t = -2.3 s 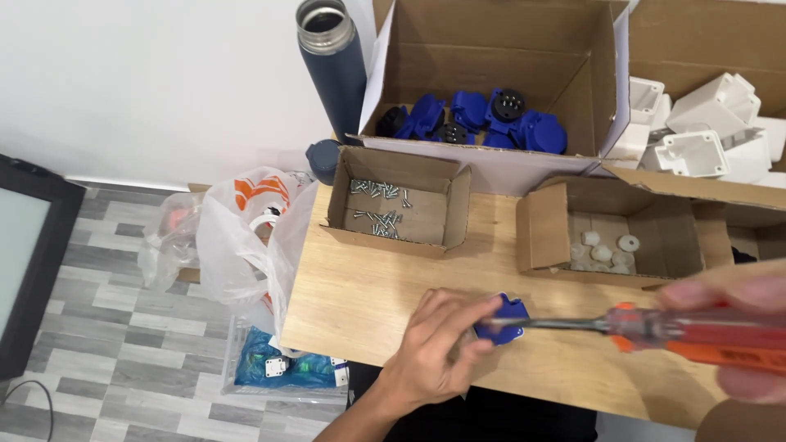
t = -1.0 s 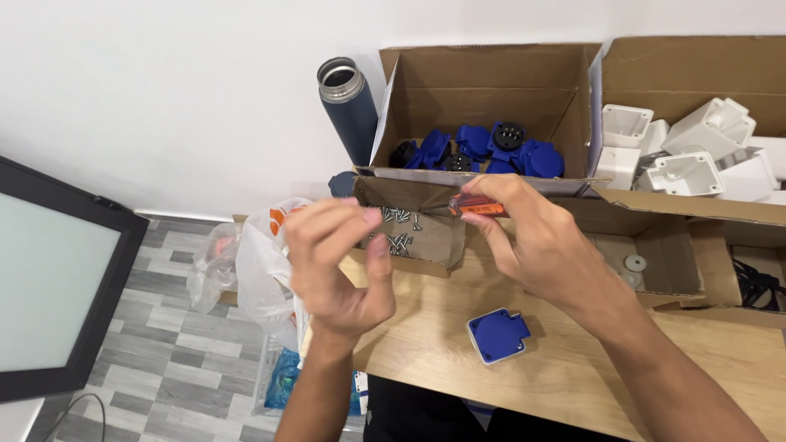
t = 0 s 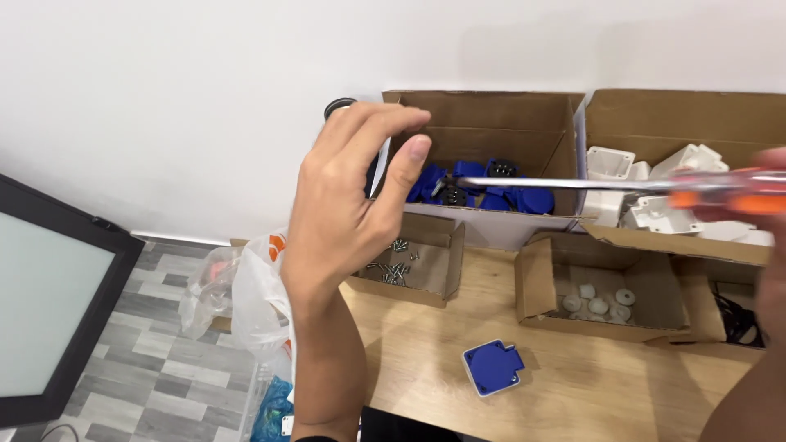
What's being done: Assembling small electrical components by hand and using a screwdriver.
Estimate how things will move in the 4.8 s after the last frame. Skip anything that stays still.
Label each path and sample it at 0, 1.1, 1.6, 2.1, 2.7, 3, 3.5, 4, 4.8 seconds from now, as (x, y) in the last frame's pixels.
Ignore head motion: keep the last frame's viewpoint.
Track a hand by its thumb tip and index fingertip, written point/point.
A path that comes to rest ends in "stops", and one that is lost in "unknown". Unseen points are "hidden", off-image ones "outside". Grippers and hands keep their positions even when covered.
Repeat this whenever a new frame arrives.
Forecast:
orange-handled screwdriver: (673, 188) hidden hidden (741, 240) (592, 300) (554, 309) (569, 323) (616, 325) (632, 320)
blue-lidded socket with white housing: (493, 367) (493, 367) (493, 367) (493, 367) (493, 367) (493, 367) (493, 367) (532, 371) (532, 369)
small silver screw: (440, 185) (470, 162) hidden hidden (507, 325) (503, 330) (528, 329) hidden hidden
left hand: (419, 143)/(426, 122) (473, 164)/(474, 155) (464, 158)/(472, 142) (472, 222)/(493, 206) (498, 268)/(490, 257) (506, 314)/(476, 315) (499, 398)/(511, 337) (527, 401)/(550, 345) (530, 401)/(550, 347)

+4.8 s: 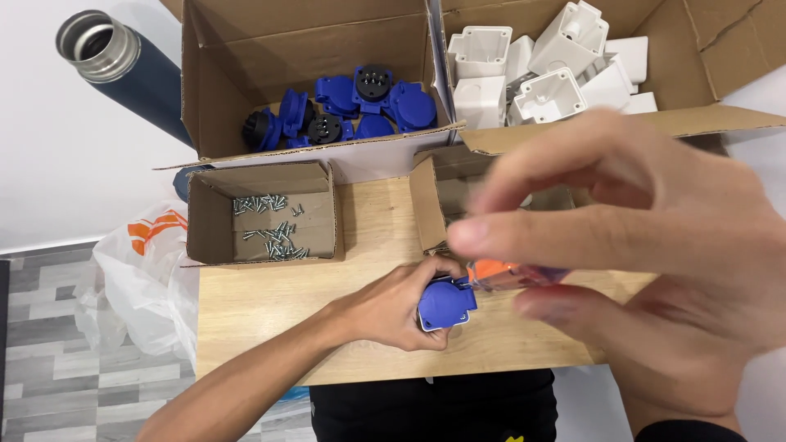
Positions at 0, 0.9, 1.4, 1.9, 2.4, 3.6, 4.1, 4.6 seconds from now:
orange-handled screwdriver: (504, 273) (500, 281) (490, 274) (505, 275) (519, 300) (511, 302) (494, 268) (506, 291)
right hand: (525, 290)/(521, 246) (527, 273)/(478, 250) (463, 320)/(459, 245) (498, 298)/(498, 236) (503, 316)/(465, 269) (519, 320)/(482, 251) (496, 280)/(461, 221) (478, 316)/(480, 255)

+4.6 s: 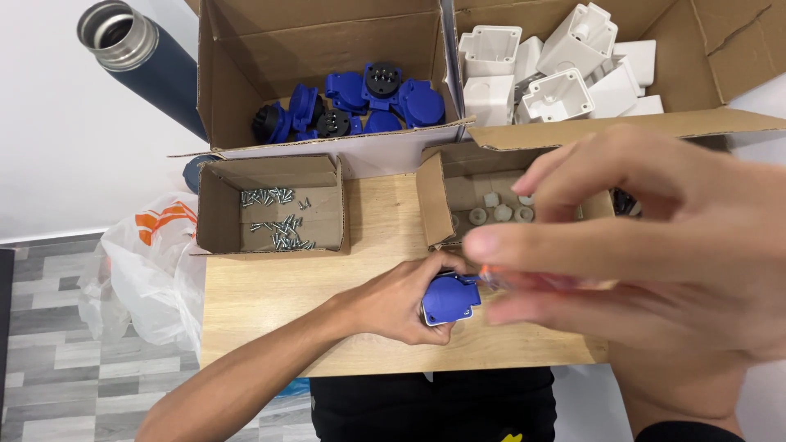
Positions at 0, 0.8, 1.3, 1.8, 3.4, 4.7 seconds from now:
orange-handled screwdriver: (516, 280) (518, 278) (537, 306) (524, 269) (543, 197) (353, 185)
blue-lidded socket with white housing: (450, 298) (449, 296) (450, 298) (451, 297) (448, 296) (436, 318)
left hand: (449, 330)/(466, 270) (451, 330)/(464, 268) (450, 330)/(466, 272) (452, 332)/(464, 269) (455, 332)/(449, 264) (465, 352)/(459, 298)
right hand: (487, 305)/(492, 244) (513, 306)/(488, 259) (533, 307)/(494, 255) (486, 272)/(511, 215) (550, 172)/(533, 182) (356, 197)/(386, 155)

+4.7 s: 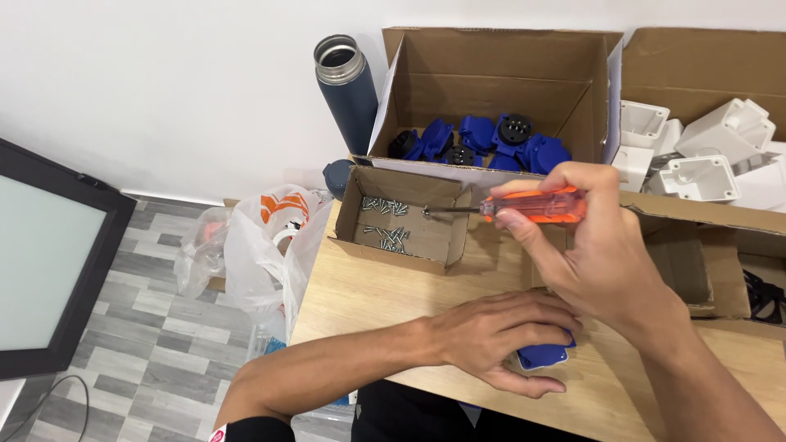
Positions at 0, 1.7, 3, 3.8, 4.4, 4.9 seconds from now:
orange-handled screwdriver: (510, 207) (753, 194) (734, 221) outside outside (754, 372)
blue-lidded socket with white housing: (543, 347) (547, 359) (547, 359) (547, 359) (536, 364) (522, 348)
small silver screw: (426, 214) (474, 169) hidden hidden (626, 373) (597, 367)
left hand: (561, 392)/(569, 336) (518, 192)/(522, 172) (496, 184)/(494, 172) (573, 295)/(558, 261) (507, 374)/(588, 373) (547, 372)/(542, 339)
right hand: (508, 218)/(549, 189) outside outside/(760, 227) outside outside/(781, 352) (724, 399)/outside

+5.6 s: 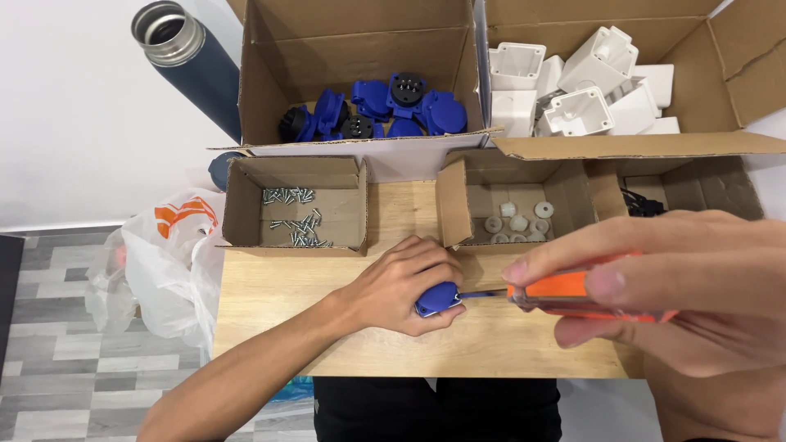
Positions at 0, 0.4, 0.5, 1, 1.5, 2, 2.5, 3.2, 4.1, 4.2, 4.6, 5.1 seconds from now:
orange-handled screwdriver: (559, 293) (562, 324) (555, 314) (541, 306) (543, 304) (543, 295) (541, 287) (537, 285) (520, 289) (519, 307) (539, 297) (538, 316)
left hand: (465, 311)/(458, 284) (473, 329)/(470, 289) (472, 333)/(468, 286) (453, 322)/(474, 286) (455, 338)/(463, 290) stops
right hand: (579, 303)/(550, 284) (600, 297)/(560, 305) (593, 317)/(551, 290) (594, 315)/(552, 290) (570, 326)/(529, 273) (522, 316)/(526, 300) (512, 331)/(525, 278) (538, 323)/(515, 299) (528, 312)/(529, 276) (507, 330)/(518, 280) (544, 333)/(532, 299) (557, 334)/(535, 291)

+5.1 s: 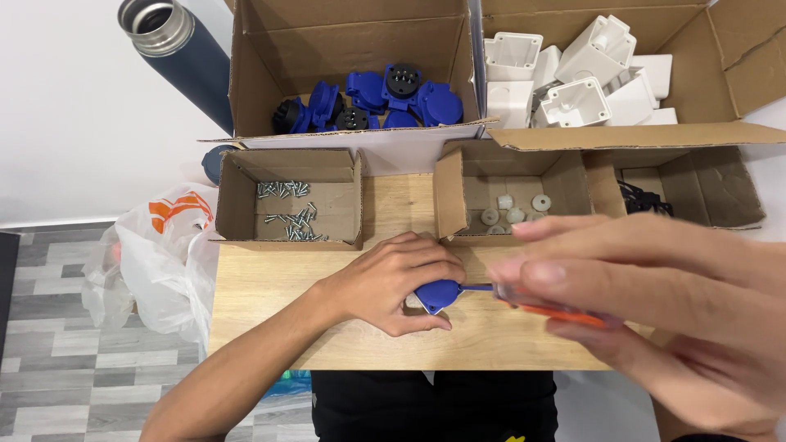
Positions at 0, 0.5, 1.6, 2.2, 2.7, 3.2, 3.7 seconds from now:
orange-handled screwdriver: (534, 304) (522, 299) (527, 309) (526, 312) (522, 293) (524, 294) (531, 297)
right hand: (553, 323)/(531, 280) (516, 337)/(519, 293) (559, 328)/(518, 285) (566, 332)/(518, 280) (512, 347)/(514, 305) (513, 333)/(518, 302) (529, 326)/(522, 266)

